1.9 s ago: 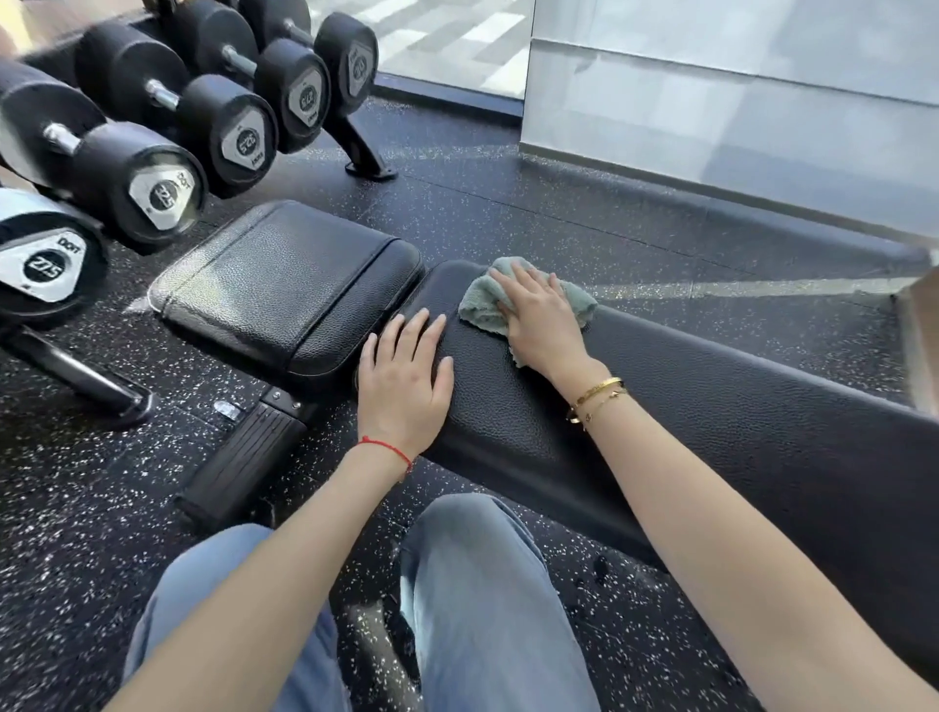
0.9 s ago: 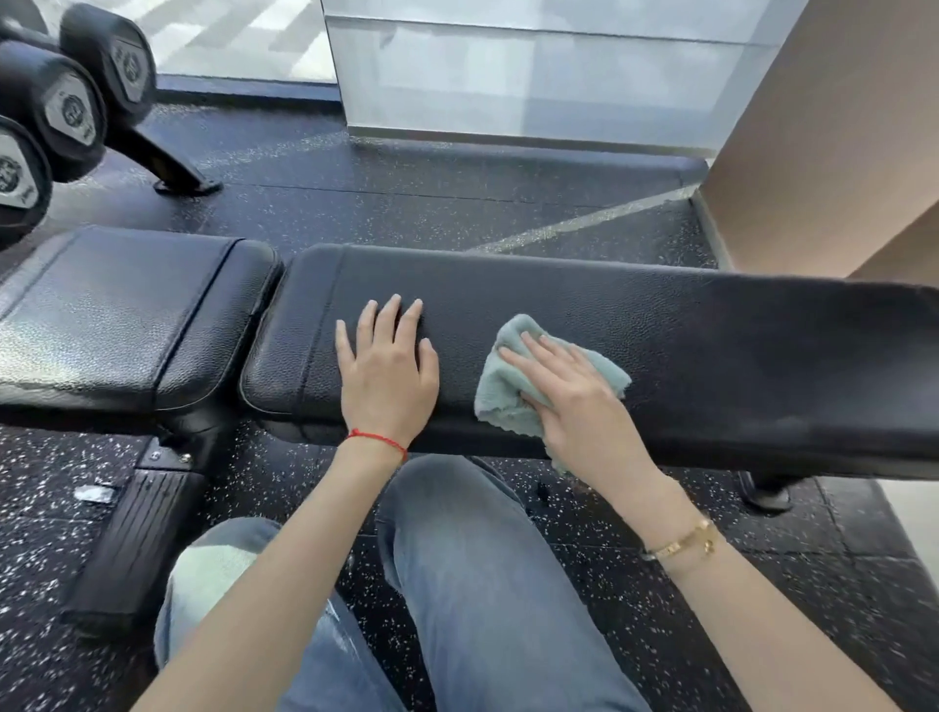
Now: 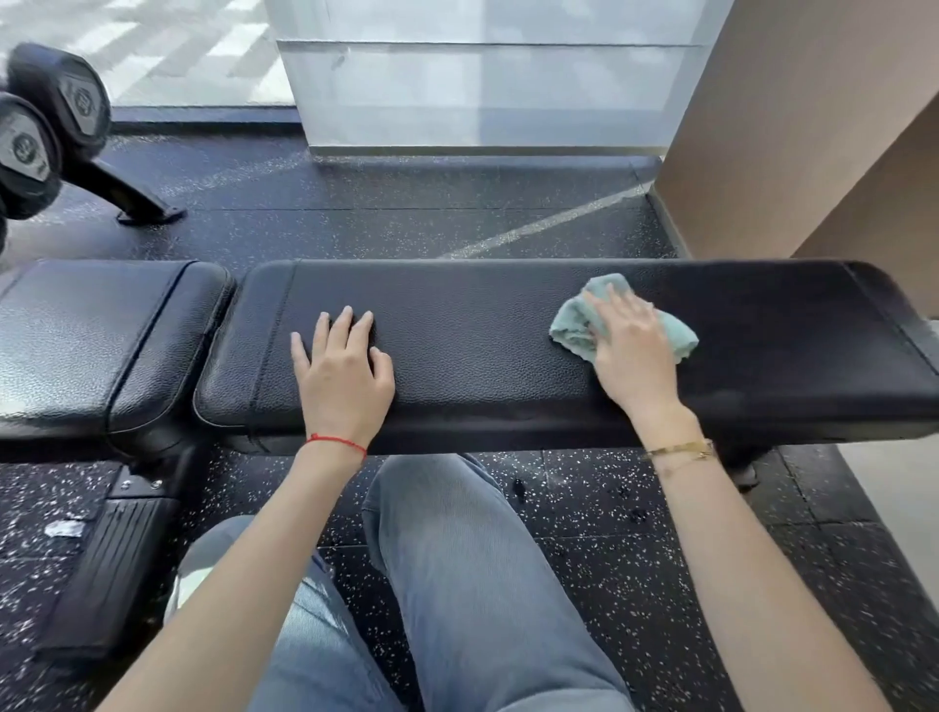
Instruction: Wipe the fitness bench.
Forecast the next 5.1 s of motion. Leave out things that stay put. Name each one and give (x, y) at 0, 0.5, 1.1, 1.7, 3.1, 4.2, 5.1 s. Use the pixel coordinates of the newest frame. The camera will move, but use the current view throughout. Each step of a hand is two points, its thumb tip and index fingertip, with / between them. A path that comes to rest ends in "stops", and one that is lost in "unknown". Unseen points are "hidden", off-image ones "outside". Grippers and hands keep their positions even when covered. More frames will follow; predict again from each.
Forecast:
light green towel: (619, 321) (698, 344) (575, 292) (525, 287) (415, 323) (268, 273) (272, 348)
left hand: (373, 350)/(364, 318) (445, 344)/(436, 311) (363, 344)/(359, 316) (316, 343)/(308, 315) (313, 340)/(307, 313) (111, 366)/(101, 336) (113, 366)/(103, 336)
right hand: (604, 334)/(592, 292) (679, 337)/(677, 308) (558, 293)/(545, 260) (507, 289)/(491, 257) (403, 336)/(369, 303) (252, 281)/(223, 262) (283, 355)/(219, 344)

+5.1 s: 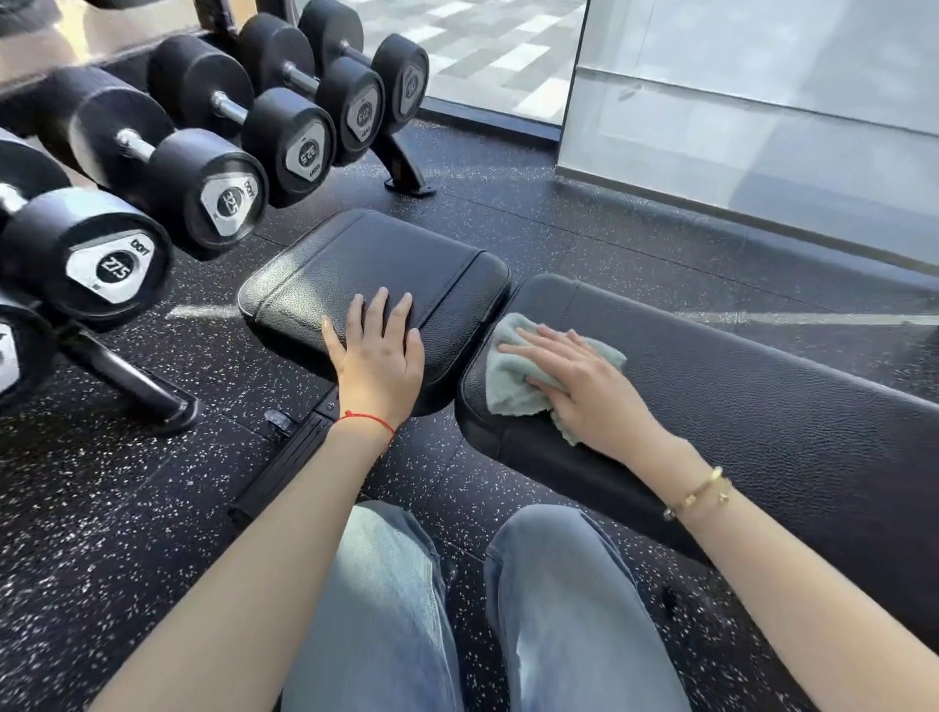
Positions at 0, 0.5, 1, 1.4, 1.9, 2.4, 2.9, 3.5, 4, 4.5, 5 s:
light green towel: (546, 370) (565, 414) (608, 411) (690, 346) (821, 436) (814, 483) (761, 457) (839, 477) outside outside outside
left hand: (411, 330)/(404, 299) (409, 330)/(403, 293) (529, 357)/(521, 320) (543, 371)/(539, 340) (545, 373)/(542, 335) (630, 398)/(623, 363) (627, 401)/(622, 365) (733, 446)/(715, 405) stops
right hand: (550, 380)/(505, 349) (571, 433)/(520, 385) (609, 428)/(567, 377) (677, 356)/(657, 309) (802, 441)/(781, 387) (799, 498)/(774, 433) (742, 467)/(719, 413) (816, 478)/(805, 423) (919, 449)/(907, 402) outside outside

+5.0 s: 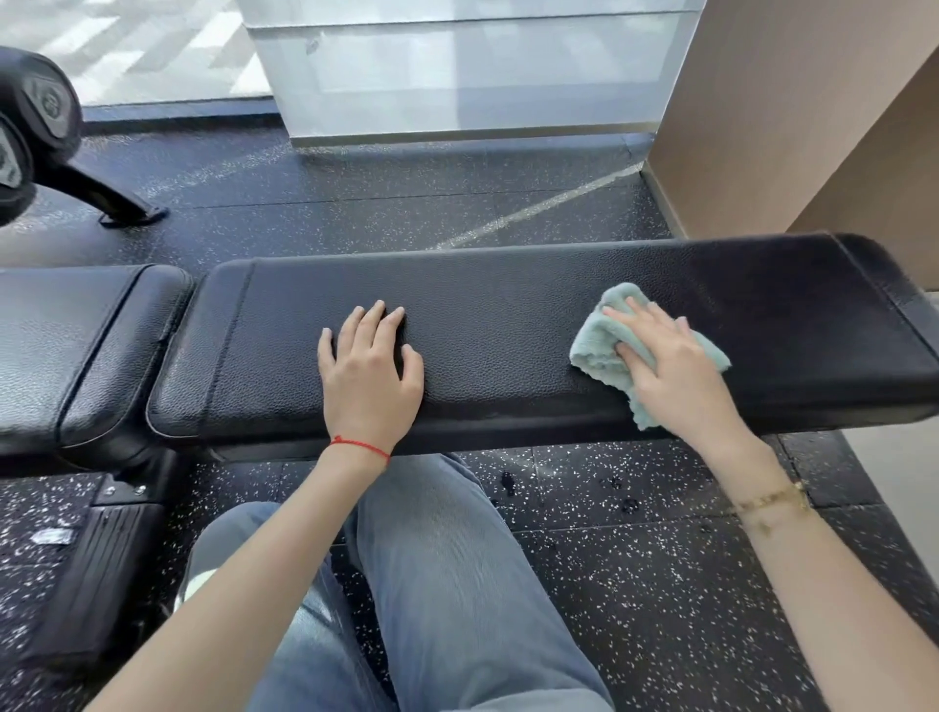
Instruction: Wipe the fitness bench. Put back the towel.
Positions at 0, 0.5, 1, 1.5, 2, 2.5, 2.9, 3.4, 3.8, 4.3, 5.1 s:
light green towel: (640, 348) (526, 352) (523, 354) (446, 369) (374, 294) (381, 283) hidden hidden hidden hidden hidden
left hand: (404, 345)/(394, 311) (405, 345)/(396, 311) (318, 366)/(312, 337) (283, 379)/(275, 344) (284, 382)/(273, 344) (154, 383)/(173, 368) unknown
right hand: (621, 344)/(604, 304) (506, 364)/(481, 327) (498, 359)/(481, 320) (430, 383)/(396, 341) (355, 303)/(333, 279) (364, 284)/(330, 266) unknown

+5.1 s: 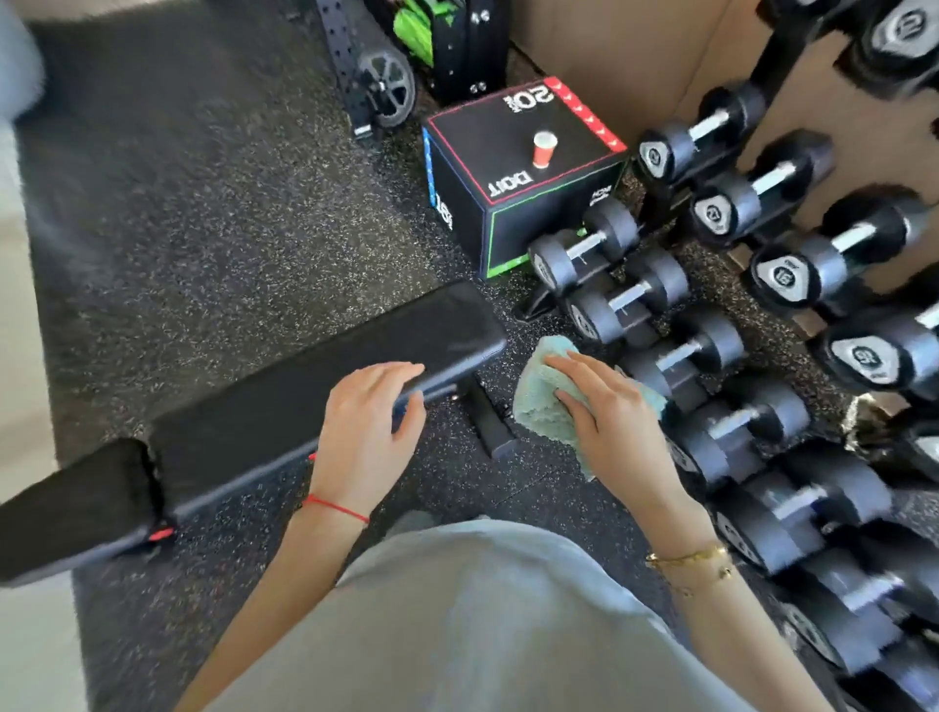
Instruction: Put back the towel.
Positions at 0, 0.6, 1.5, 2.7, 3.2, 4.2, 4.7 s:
light green towel: (578, 399) (498, 427) (684, 191) outside outside outside (502, 30)
left hand: (414, 395)/(419, 373) (322, 472)/(324, 447) (533, 213)/(526, 205) (443, 14)/(439, 16) outside outside outside
right hand: (568, 395)/(554, 363) (490, 423)/(469, 393) (678, 189)/(662, 165) outside outside outside (500, 23)/(505, 31)

